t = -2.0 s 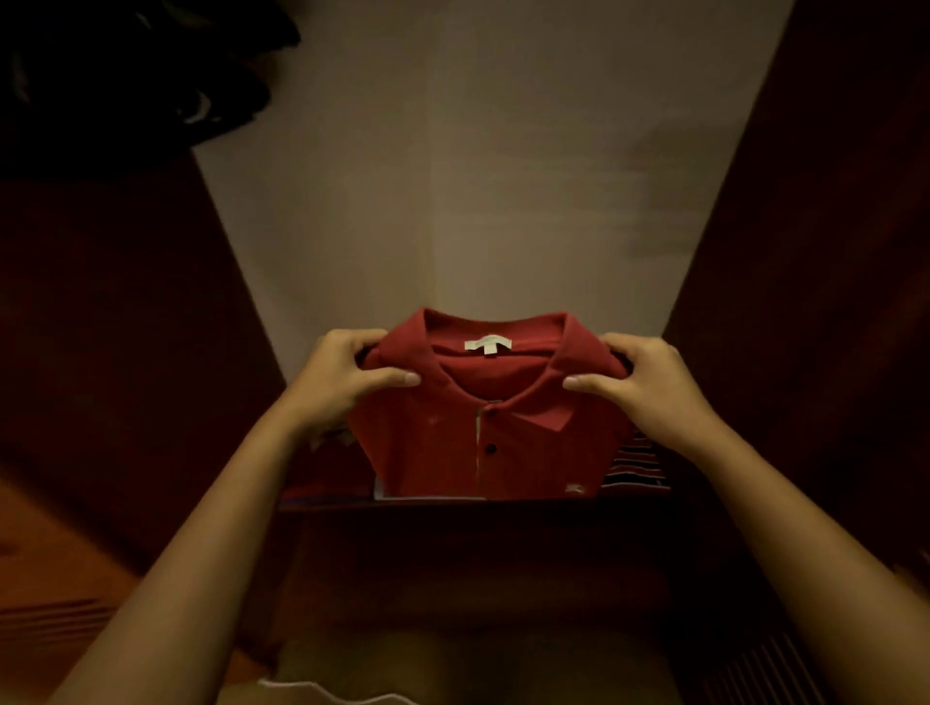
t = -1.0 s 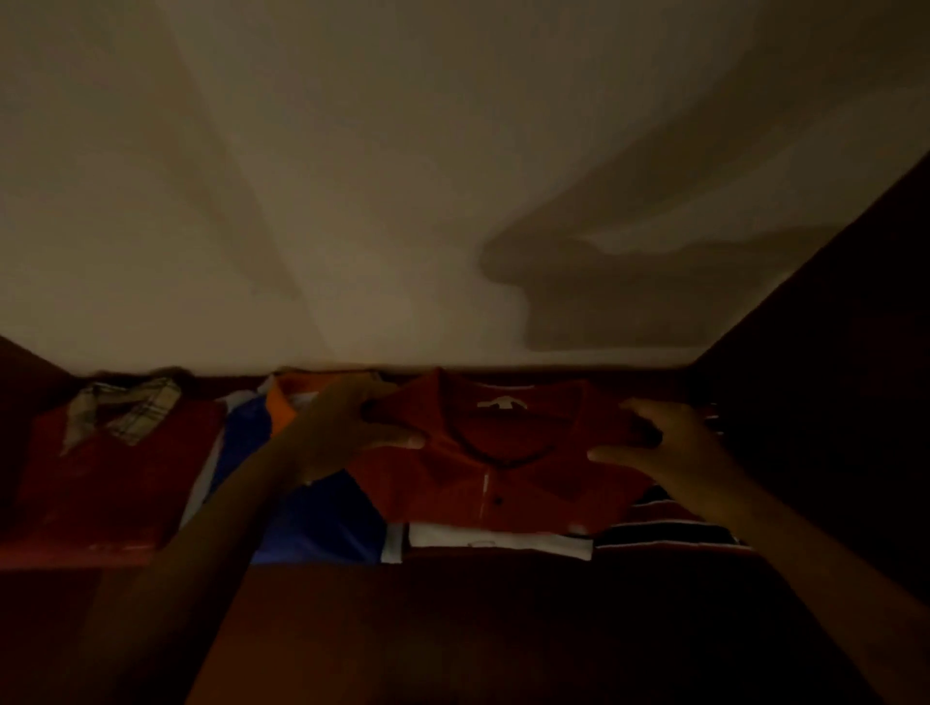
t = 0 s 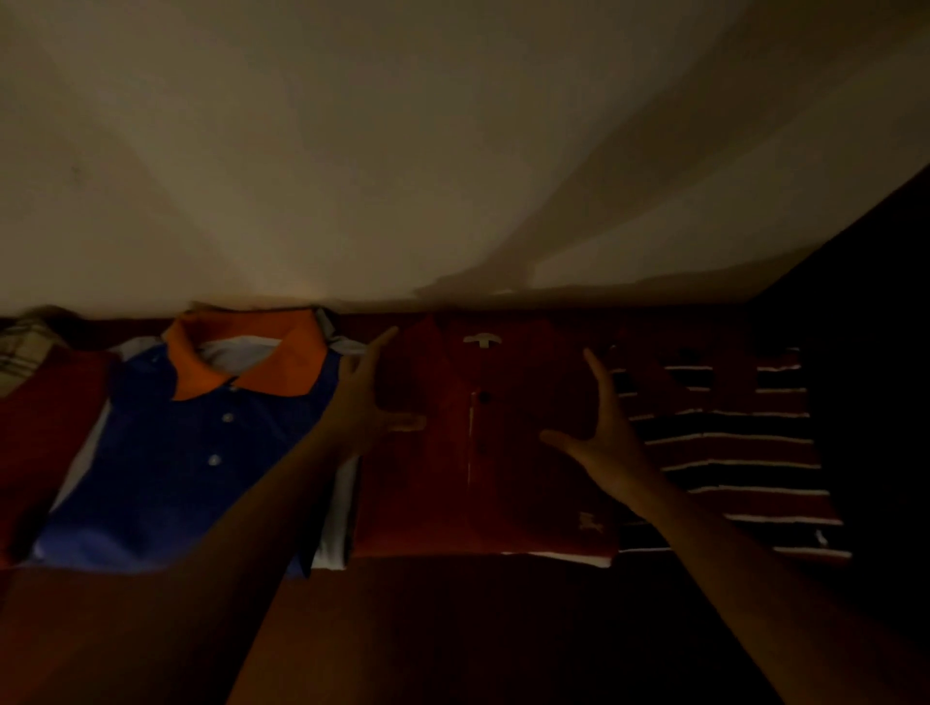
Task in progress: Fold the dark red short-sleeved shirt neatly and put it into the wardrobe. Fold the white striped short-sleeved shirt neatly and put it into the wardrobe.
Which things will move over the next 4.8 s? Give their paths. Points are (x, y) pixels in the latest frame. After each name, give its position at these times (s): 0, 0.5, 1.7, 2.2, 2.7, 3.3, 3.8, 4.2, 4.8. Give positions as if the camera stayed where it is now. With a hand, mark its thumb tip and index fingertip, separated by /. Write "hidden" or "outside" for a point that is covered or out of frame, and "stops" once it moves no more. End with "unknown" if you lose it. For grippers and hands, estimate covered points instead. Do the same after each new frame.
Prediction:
left hand: (426, 418)/(394, 332) (449, 428)/(421, 367) unknown
right hand: (538, 430)/(579, 352) (512, 427)/(527, 374) unknown

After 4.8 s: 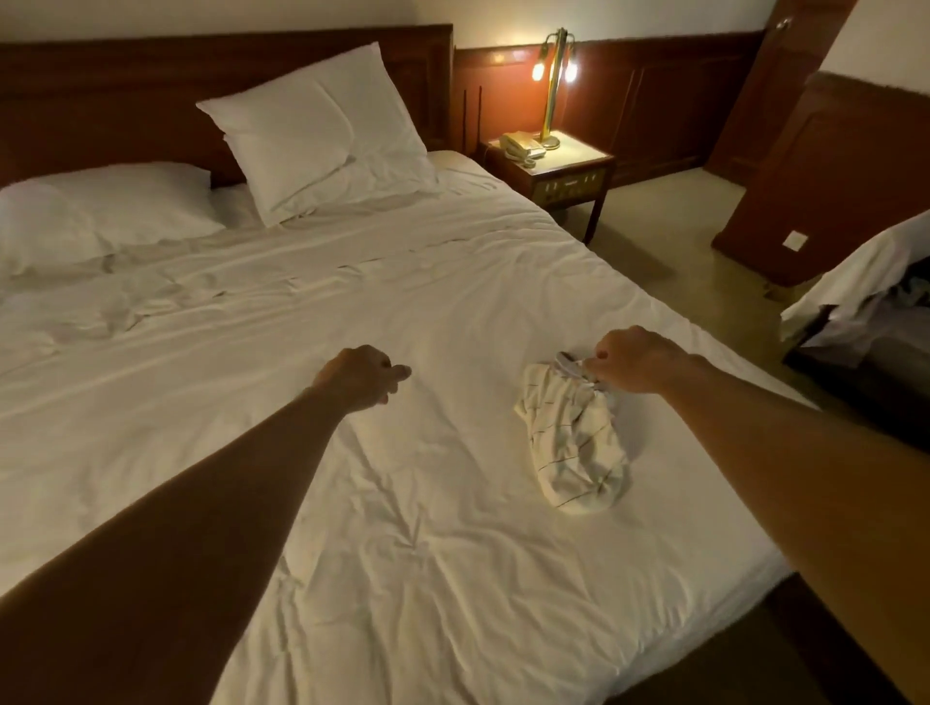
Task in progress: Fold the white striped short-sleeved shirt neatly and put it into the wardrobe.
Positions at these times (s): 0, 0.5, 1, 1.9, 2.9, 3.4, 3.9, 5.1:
white striped short-sleeved shirt: (571, 433) (578, 443) (512, 368) outside outside outside outside (330, 491)
left hand: (410, 370)/(394, 397) (557, 408)/(546, 422) (487, 311)/(477, 325) (119, 500)/(168, 511) outside/(315, 692) outside outside outside
right hand: (582, 357)/(611, 372) (562, 374)/(570, 361) (513, 302)/(497, 309) (256, 513)/(225, 537) outside/(370, 667) outside/(393, 643) outside/(396, 687) (386, 219)/(456, 207)

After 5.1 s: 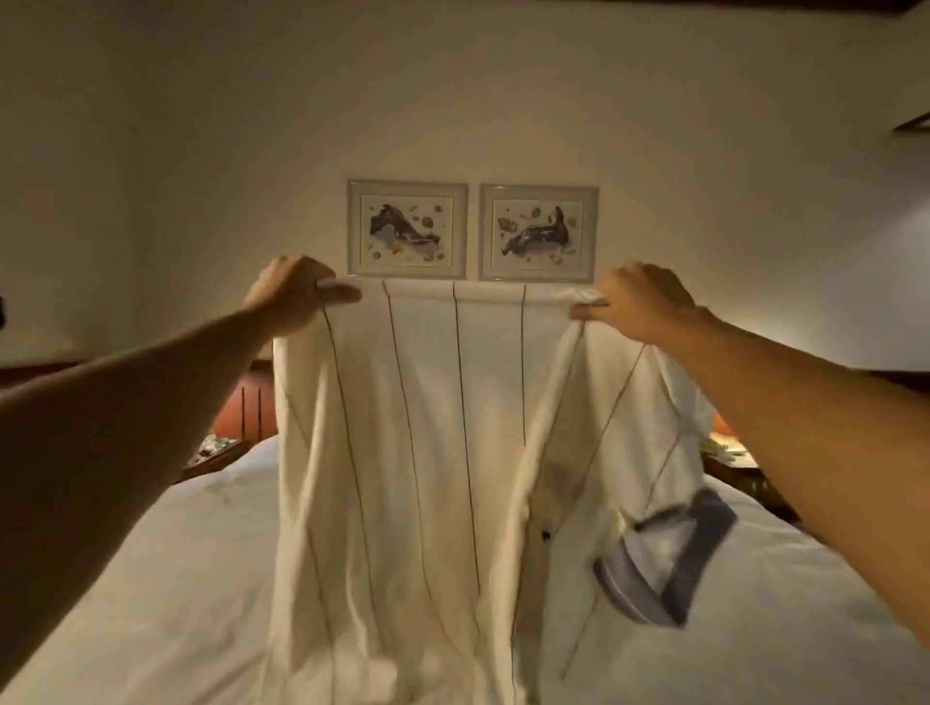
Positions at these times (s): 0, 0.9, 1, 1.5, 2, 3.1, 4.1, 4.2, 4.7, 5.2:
white striped short-sleeved shirt: (465, 487) outside outside outside outside outside outside outside outside outside
left hand: (364, 296)/(328, 311) outside outside outside outside (445, 675)/(442, 642) (453, 698)/(442, 662) (452, 703)/(441, 664) outside outside
right hand: (565, 316)/(619, 314) outside outside outside outside (622, 635)/(638, 669) (649, 647)/(665, 684) (646, 674)/outside outside outside

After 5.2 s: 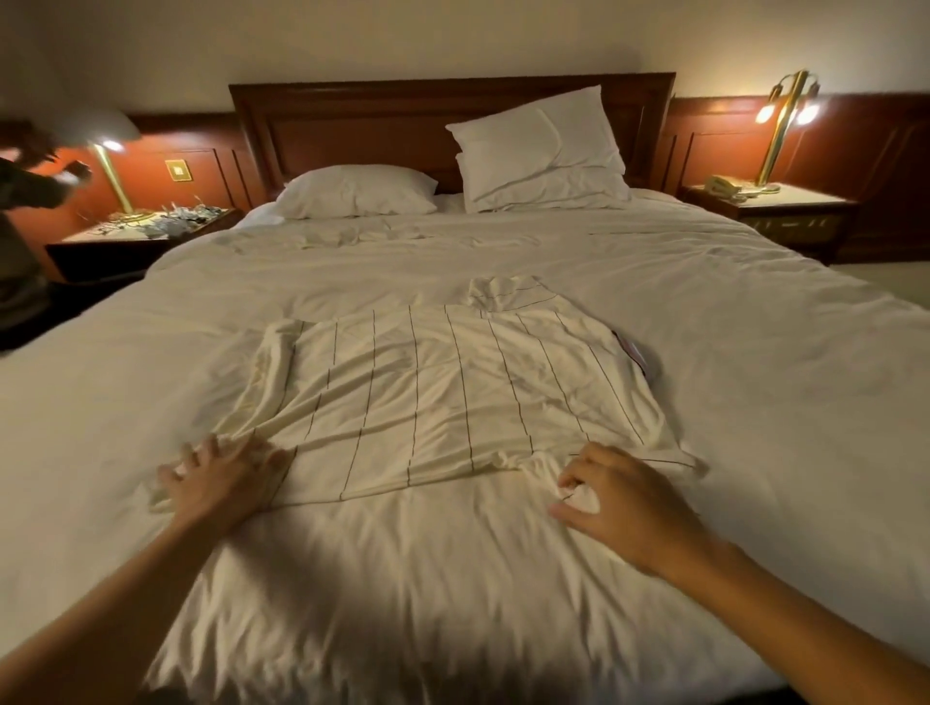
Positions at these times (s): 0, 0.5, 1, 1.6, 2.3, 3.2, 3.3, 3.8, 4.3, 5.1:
white striped short-sleeved shirt: (433, 400) (419, 403) (419, 405) (427, 400) (425, 405) (409, 397) (407, 390) (414, 394) (407, 381) (415, 387)
left hand: (283, 454)/(264, 445) (234, 458)/(195, 461) (319, 468)/(309, 442) (313, 481)/(316, 450) (266, 466)/(252, 464) (314, 368)/(296, 354) (317, 353)/(301, 339) (301, 324)/(288, 318) (323, 335)/(307, 324) (287, 310)/(277, 303)
right hand: (546, 509)/(560, 489) (550, 454)/(580, 497) (547, 554)/(569, 561) (602, 486)/(626, 453) (542, 559)/(535, 519) (420, 379)/(431, 349) (417, 359)/(427, 333) (422, 335)/(431, 315) (428, 335)/(437, 316) (427, 335)/(436, 322)

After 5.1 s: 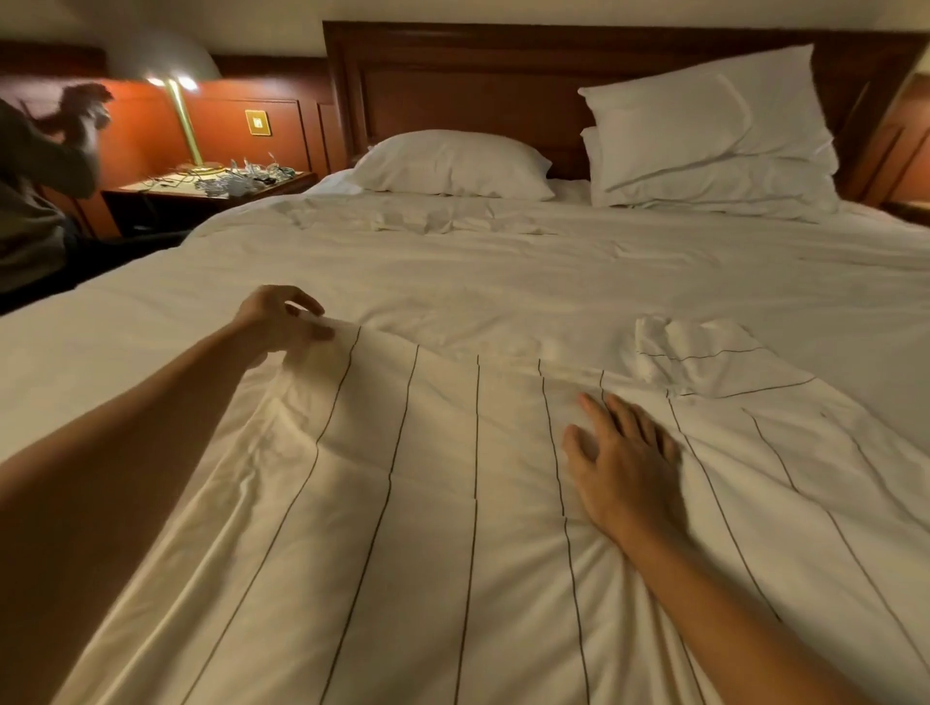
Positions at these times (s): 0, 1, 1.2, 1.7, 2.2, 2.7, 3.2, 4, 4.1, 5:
white striped short-sleeved shirt: (526, 501) (558, 625) (580, 701) outside outside (611, 574) (612, 571) outside outside (595, 697)
left hand: (334, 337)/(321, 321) (303, 593)/(290, 527) outside/(200, 683) outside outside (251, 538)/(219, 469) (235, 558)/(199, 525) outside/(158, 642) (129, 693)/(120, 646) outside/(530, 617)
right hand: (576, 431)/(585, 398) outside/(643, 602) outside unknown

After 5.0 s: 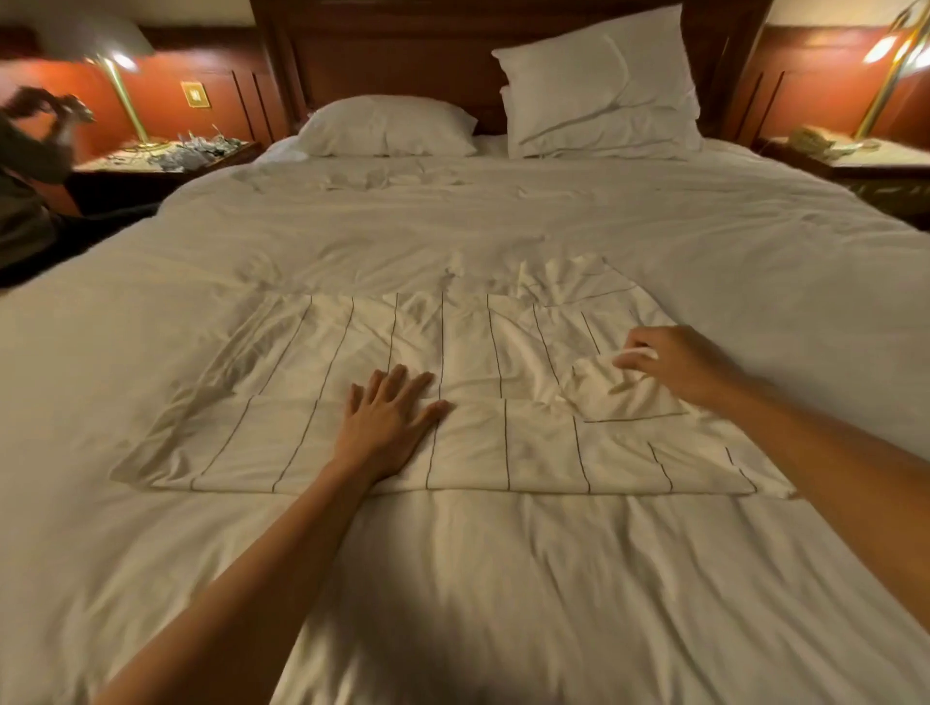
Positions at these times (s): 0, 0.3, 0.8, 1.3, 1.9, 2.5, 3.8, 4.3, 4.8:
white striped short-sleeved shirt: (458, 392) (457, 389) (476, 393) (478, 392) (479, 392) (502, 394) (480, 393) (474, 392) (459, 393)
left hand: (444, 405)/(430, 373) (441, 408)/(427, 374) (439, 407)/(427, 379) (596, 397)/(584, 357) (601, 336)/(594, 343) (610, 401)/(581, 393) (610, 460)/(565, 393) (298, 424)/(296, 403) (234, 404)/(223, 403)
right hand: (613, 363)/(638, 369) (621, 351)/(635, 328) (760, 444)/(779, 435) (665, 396)/(671, 370) (661, 351)/(665, 363) (735, 425)/(729, 405) (710, 462)/(729, 403) (583, 402)/(583, 402) (580, 391)/(591, 398)

